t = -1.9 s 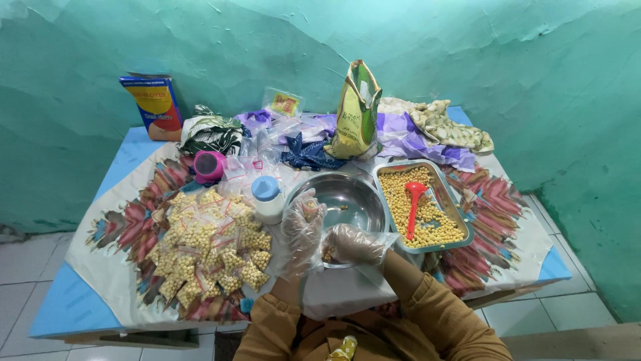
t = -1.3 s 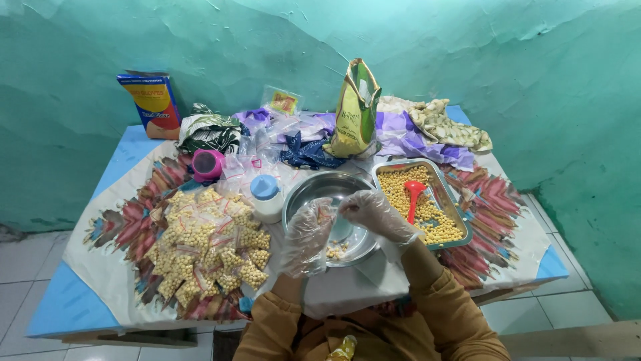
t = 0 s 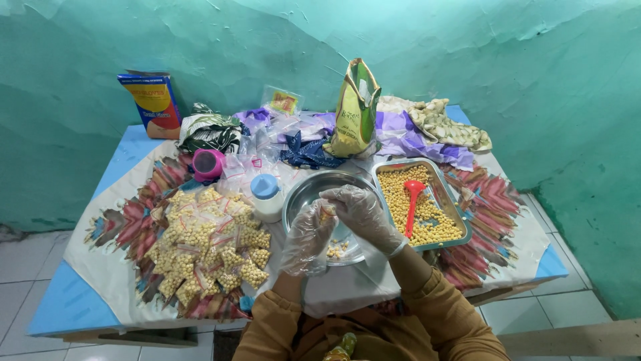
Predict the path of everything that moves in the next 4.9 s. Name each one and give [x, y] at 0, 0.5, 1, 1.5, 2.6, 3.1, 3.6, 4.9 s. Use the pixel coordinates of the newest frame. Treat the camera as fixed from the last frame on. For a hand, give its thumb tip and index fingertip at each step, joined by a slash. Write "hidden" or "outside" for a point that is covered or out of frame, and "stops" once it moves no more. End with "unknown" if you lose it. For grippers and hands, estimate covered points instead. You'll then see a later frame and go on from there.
small clear bag of soybeans: [325, 213] [319, 214] [321, 222] [297, 233] [207, 225] [201, 221] [203, 218] hidden
left hand: [337, 213]/[336, 207] [341, 211]/[334, 201] [331, 215]/[330, 213] [295, 219]/[298, 216] [206, 233]/[189, 228] [208, 225]/[193, 220] [212, 232]/[195, 214] [396, 191]/[401, 180]
right hand: [337, 204]/[325, 197] [333, 216]/[328, 210] [327, 215]/[328, 210] [298, 217]/[299, 218] [210, 229]/[208, 218] [200, 225]/[196, 210] [202, 220]/[196, 199] [405, 206]/[408, 204]

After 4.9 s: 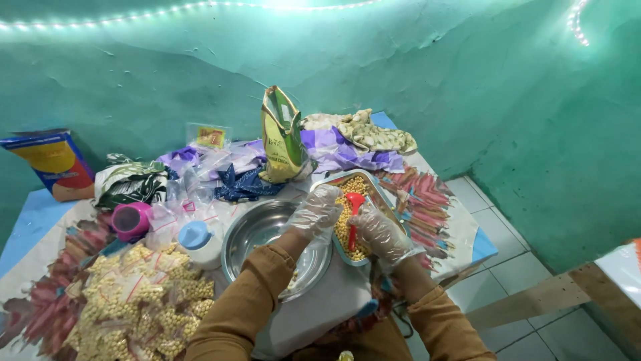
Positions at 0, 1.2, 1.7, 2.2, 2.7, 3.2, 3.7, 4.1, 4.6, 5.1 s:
red plastic scoop: [355, 213] [383, 202] [387, 229] [398, 219] [378, 209] [292, 243] [363, 217] [390, 223] [397, 228] [397, 225]
left hand: [340, 207]/[343, 194] [356, 231]/[348, 232] [366, 237]/[363, 236] [352, 210]/[357, 201] [347, 218]/[342, 206] [282, 223]/[266, 215] [350, 241]/[340, 207] [372, 252]/[375, 222] [368, 243]/[371, 237] [376, 237]/[372, 224]
right hand: [350, 220]/[353, 218] [381, 202]/[380, 203] [395, 220]/[396, 223] [403, 210]/[395, 213] [383, 200]/[374, 206] [296, 249]/[289, 244] [365, 228]/[367, 222] [390, 230]/[388, 224] [400, 225]/[400, 228] [400, 211]/[392, 218]

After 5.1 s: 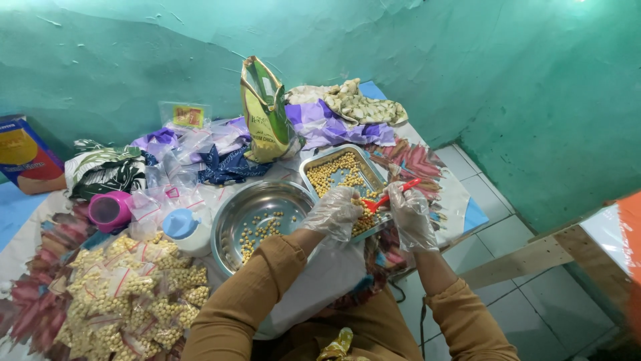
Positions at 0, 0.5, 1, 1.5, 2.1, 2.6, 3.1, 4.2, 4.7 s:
red plastic scoop: [385, 199] [378, 186] [279, 206] [314, 179] [363, 199] [376, 200] [373, 178] [306, 180] [355, 163]
left hand: [364, 211]/[359, 198] [347, 189]/[345, 181] [275, 206]/[264, 193] [291, 207]/[281, 188] [352, 222]/[355, 205] [351, 213]/[352, 205] [344, 187]/[346, 183] [273, 199]/[266, 179] [325, 172]/[324, 161]
right hand: [387, 184]/[379, 192] [388, 171]/[378, 180] [272, 204]/[276, 207] [314, 187]/[310, 182] [374, 197]/[372, 199] [376, 188]/[369, 197] [383, 162]/[376, 174] [314, 189]/[304, 187] [352, 170]/[349, 165]

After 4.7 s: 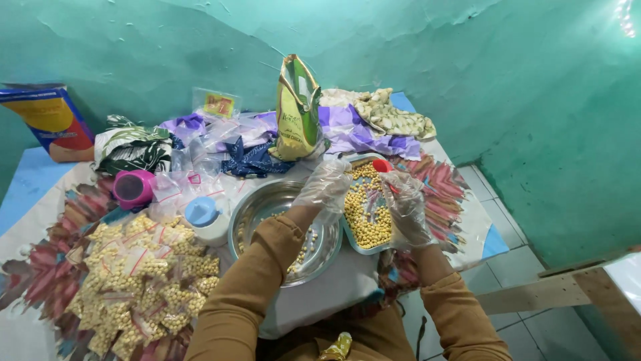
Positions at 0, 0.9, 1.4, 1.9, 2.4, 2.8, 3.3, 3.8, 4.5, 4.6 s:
red plastic scoop: [386, 172] [390, 191] [393, 209] [400, 210] [406, 198] [367, 188] [294, 209] [380, 182] [393, 211] [396, 210]
left hand: [351, 177]/[350, 165] [364, 215]/[362, 209] [371, 230]/[366, 221] [373, 217]/[366, 214] [376, 199]/[374, 195] [336, 189]/[341, 185] [276, 201]/[275, 189] [353, 197]/[356, 192] [362, 214]/[364, 202] [359, 214]/[364, 206]
right hand: [381, 179]/[379, 173] [394, 188]/[389, 189] [395, 204]/[397, 211] [408, 190]/[393, 203] [420, 180]/[404, 192] [385, 167]/[370, 180] [298, 222]/[292, 217] [379, 190]/[377, 188] [403, 200]/[392, 207] [407, 194]/[393, 204]

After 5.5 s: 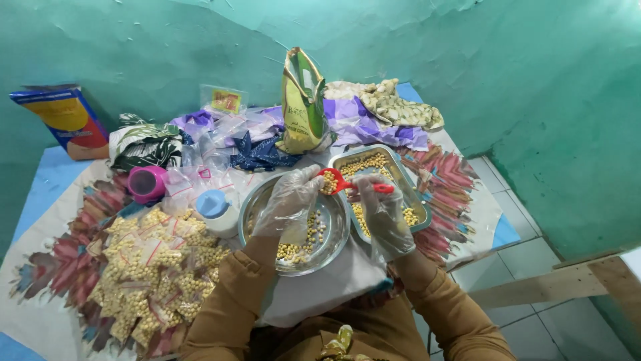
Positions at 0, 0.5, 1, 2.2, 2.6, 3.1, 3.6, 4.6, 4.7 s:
red plastic scoop: [350, 185] [315, 197] [378, 184] [359, 192] stops
white bottle with blue cap: [218, 214] [218, 214] [218, 214] [218, 205] [224, 198] [275, 172] [282, 175] [283, 188] [284, 187]
left hand: [328, 181]/[326, 170] [293, 189]/[297, 187] [371, 190]/[373, 190] [230, 201]/[204, 197] [237, 200]/[202, 187] [284, 222]/[261, 195] [274, 219]/[266, 187] [275, 227]/[272, 199] [276, 228]/[271, 199]
right hand: [355, 177]/[351, 183] [320, 212]/[314, 206] [369, 193]/[368, 188] [241, 215]/[228, 199] [244, 188]/[236, 187] [251, 181]/[291, 128] [257, 193]/[288, 137] [259, 198]/[288, 146] [261, 195]/[290, 144]

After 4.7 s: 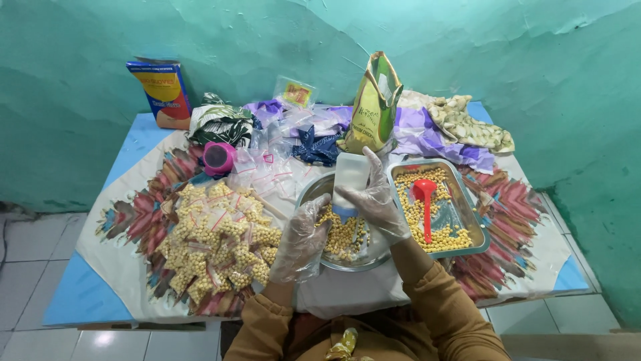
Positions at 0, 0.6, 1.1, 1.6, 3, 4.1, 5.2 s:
white bottle with blue cap: [350, 183] [300, 193] [286, 192] stops
left hand: [333, 222]/[334, 193] [313, 203]/[284, 176] [279, 187]/[267, 175] [344, 234]/[335, 203] [346, 210]/[333, 193] [349, 218]/[339, 194] [353, 242]/[335, 206]
right hand: [329, 187]/[363, 143] [297, 167]/[295, 178] [299, 171]/[302, 176] [343, 226]/[341, 196] [338, 221]/[345, 197] [345, 213]/[348, 196] [349, 237]/[359, 204]

